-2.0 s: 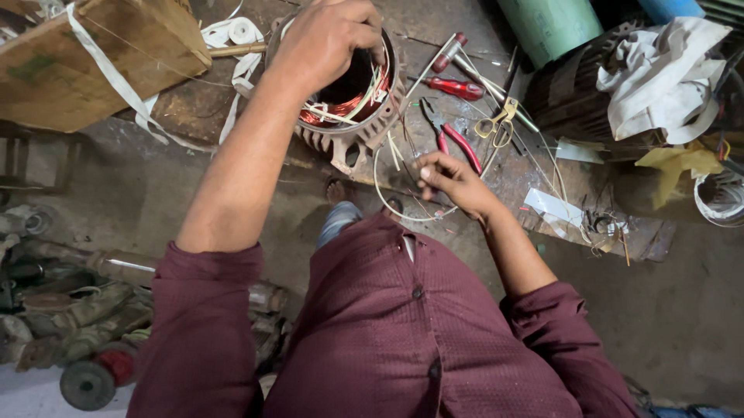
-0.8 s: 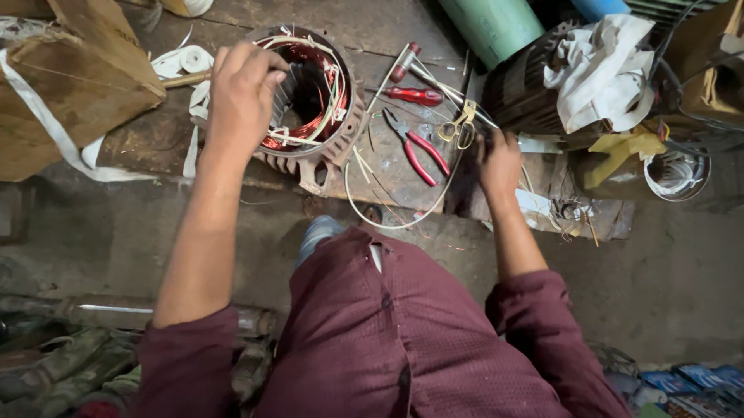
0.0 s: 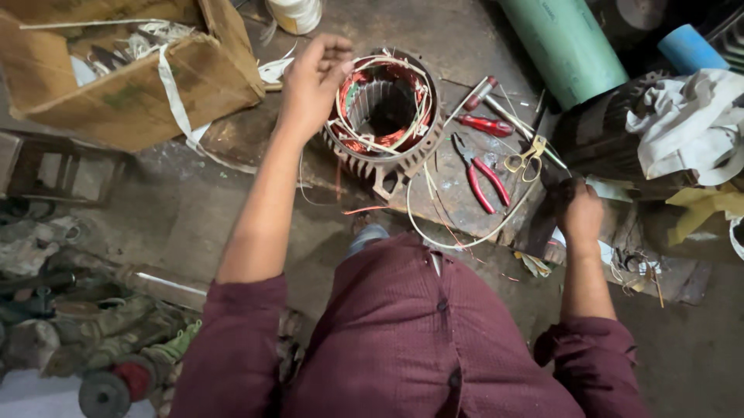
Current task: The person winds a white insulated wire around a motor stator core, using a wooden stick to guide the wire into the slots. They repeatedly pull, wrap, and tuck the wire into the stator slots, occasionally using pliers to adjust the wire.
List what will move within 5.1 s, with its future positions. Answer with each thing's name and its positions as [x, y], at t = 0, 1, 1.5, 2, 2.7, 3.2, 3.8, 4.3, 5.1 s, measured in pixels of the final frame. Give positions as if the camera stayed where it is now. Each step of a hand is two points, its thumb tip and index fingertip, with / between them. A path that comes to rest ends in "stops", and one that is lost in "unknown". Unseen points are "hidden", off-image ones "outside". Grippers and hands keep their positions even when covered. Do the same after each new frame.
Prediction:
gold-handled scissors: [531, 153] [531, 153] [531, 153] [531, 153] [531, 153] [531, 153] [526, 165] [517, 193] [510, 198]
thin white insulation sleeve: hidden [561, 141] [518, 94] [474, 73] [466, 95] [390, 108] [575, 114] [501, 56] [401, 163]
left hand: [349, 63]/[345, 45] [327, 73]/[323, 50] [407, 50]/[425, 48] [398, 19]/[402, 8] [392, 24]/[405, 20] [483, 172]/[496, 151] [535, 106]/[527, 99] [528, 141]/[523, 137] [515, 139]/[512, 135]
right hand: [559, 192]/[567, 188] [600, 193]/[617, 173] [574, 159]/[590, 130] [538, 131]/[545, 121] [521, 167]/[528, 149] [494, 195]/[496, 189] [519, 188]/[509, 190] [506, 228]/[517, 244] [500, 232]/[507, 245]

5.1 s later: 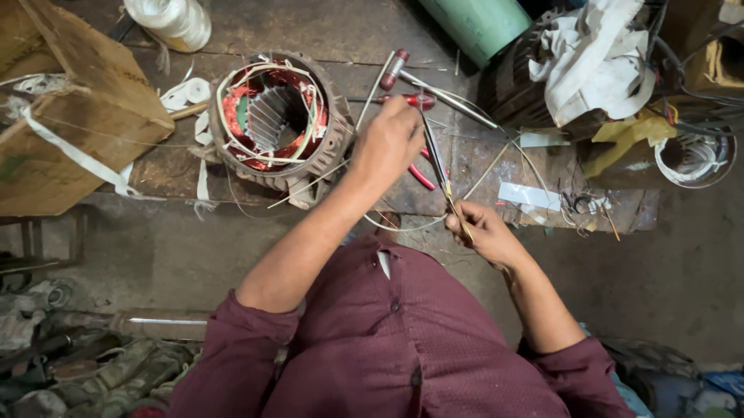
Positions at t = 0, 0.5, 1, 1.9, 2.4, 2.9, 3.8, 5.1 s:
gold-handled scissors: [444, 183] [445, 172] [456, 146] [458, 157] stops
thin white insulation sleeve: [320, 181] [321, 184] [412, 173] [609, 149] [489, 175] [554, 203] outside [596, 168]
left hand: [422, 129]/[418, 126] [426, 133]/[425, 126] [462, 243]/[477, 249] [407, 152]/[402, 140] [436, 224]/[438, 198] [459, 178]/[460, 168] [494, 219]/[477, 208] [428, 138]/[427, 132]
right hand: [444, 218]/[456, 229] [449, 215]/[451, 220] [472, 183]/[466, 177] [519, 166]/[514, 158] [394, 121]/[384, 111] [732, 254]/[735, 236] [634, 245]/[655, 243] [528, 154]/[540, 154]

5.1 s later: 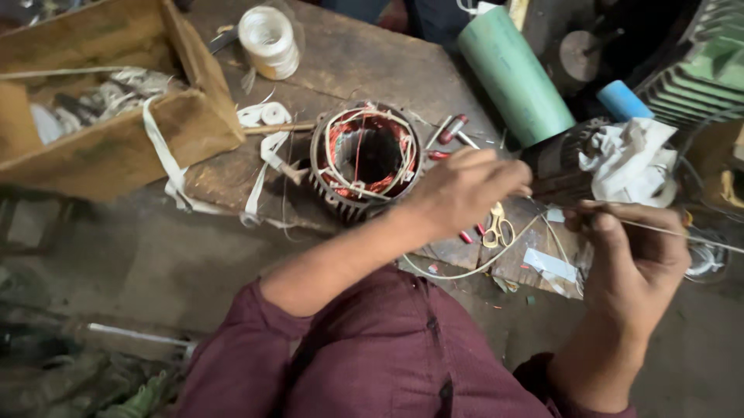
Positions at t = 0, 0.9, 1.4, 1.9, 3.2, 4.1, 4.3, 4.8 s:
thin white insulation sleeve: [663, 231] [589, 160] [583, 127] [593, 137] [584, 165] [570, 127] [584, 133] [558, 146]
left hand: [525, 188]/[526, 183] [462, 138]/[466, 133] [426, 127]/[439, 122] [425, 124]/[433, 120] [454, 142]/[455, 141] [439, 130]/[446, 123] [425, 124]/[436, 114] [429, 123]/[440, 117]
right hand: [606, 213]/[613, 215] [497, 148]/[499, 155] [498, 135]/[498, 144] [480, 124]/[481, 127] [481, 154]/[480, 159] [466, 133]/[464, 141] [470, 131]/[469, 136] [451, 130]/[450, 139]

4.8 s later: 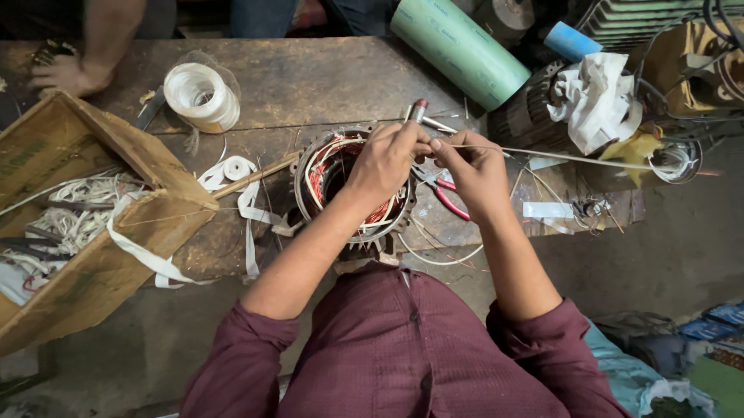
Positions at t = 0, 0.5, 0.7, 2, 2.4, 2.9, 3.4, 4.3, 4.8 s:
thin white insulation sleeve: [558, 157] [507, 132] [567, 153] hidden [424, 184] stops
thin white insulation sleeve: [275, 255] [275, 255] [275, 255] [275, 255] [275, 255] [275, 255] [317, 368] [482, 301] [537, 305]
left hand: [412, 144]/[422, 137] [413, 146]/[420, 136] [424, 147]/[436, 135] [360, 134]/[367, 114] [261, 229]/[255, 223] [238, 252]/[232, 251] [306, 329]/[298, 340] [430, 314]/[423, 304] [419, 306]/[413, 295]
right hand: [436, 145]/[437, 153] [551, 121]/[546, 115] [701, 150]/[688, 148] [708, 229]/[698, 223] [528, 213]/[526, 205] [484, 234]/[488, 219] [432, 330]/[413, 307] [467, 310]/[451, 277] [451, 302]/[440, 286]

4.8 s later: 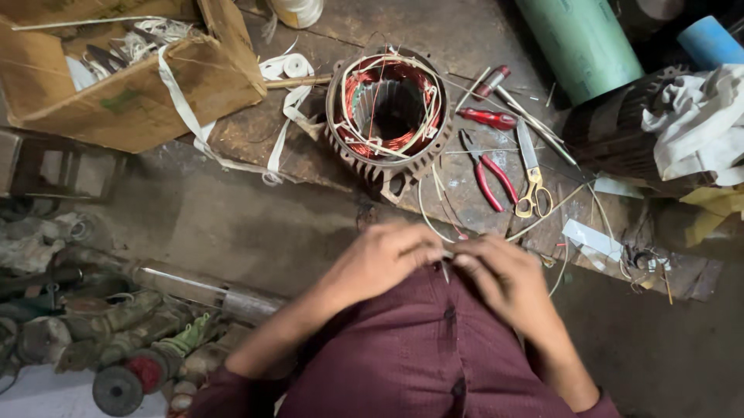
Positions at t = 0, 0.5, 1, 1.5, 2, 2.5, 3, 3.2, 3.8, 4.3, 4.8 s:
thin white insulation sleeve: [558, 273] [507, 221] [425, 131] [552, 75] [611, 28] [636, 92] [590, 158] [616, 140] [573, 169] [493, 229] [463, 217]
left hand: [433, 254]/[431, 244] [384, 192]/[365, 175] [465, 247]/[456, 231] [375, 84]/[375, 54] [388, 74]/[395, 62] [418, 57]/[425, 36] [396, 57]/[405, 40] [401, 63]/[421, 60] [405, 65]/[411, 69] [406, 111]/[416, 95] [452, 206]/[450, 203]
right hand: [466, 266]/[462, 247] [533, 250]/[526, 242] [454, 191]/[439, 180] [489, 126]/[478, 142] [519, 108]/[501, 127] [560, 136]/[544, 147] [518, 163]/[517, 158] [533, 172]/[527, 170] [493, 208]/[490, 206] [480, 224]/[481, 222] [463, 240]/[479, 218]

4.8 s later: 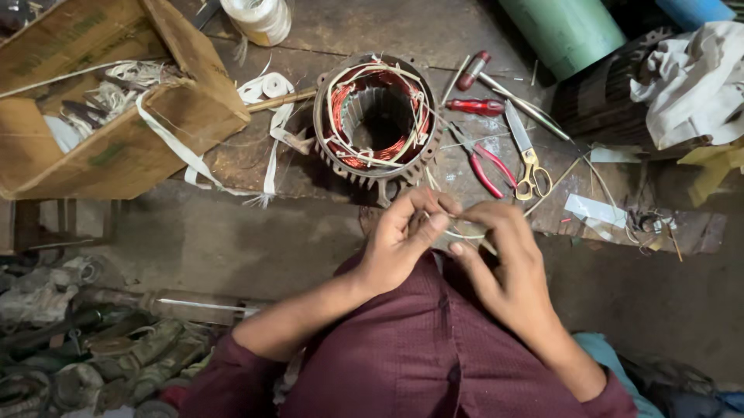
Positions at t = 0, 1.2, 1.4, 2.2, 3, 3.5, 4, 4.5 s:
gold-handled scissors: [528, 157] [528, 157] [528, 157] [528, 157] [528, 157] [528, 157] [528, 157] [507, 152]
thin white insulation sleeve: [459, 235] [492, 271] [584, 265] [376, 116] [412, 159] [414, 163] [540, 216] hidden
left hand: [447, 221]/[444, 216] [343, 227]/[350, 225] [415, 251]/[413, 244] [439, 252]/[441, 240] [451, 245]/[454, 230] [461, 242]/[468, 230] [510, 215]/[501, 204] unknown
right hand: [463, 251]/[475, 227] [644, 306]/[642, 298] [729, 339]/[720, 335] [475, 205]/[484, 206] [472, 245]/[479, 232] [477, 247]/[480, 238] [517, 188]/[523, 184] [509, 182]/[515, 182]

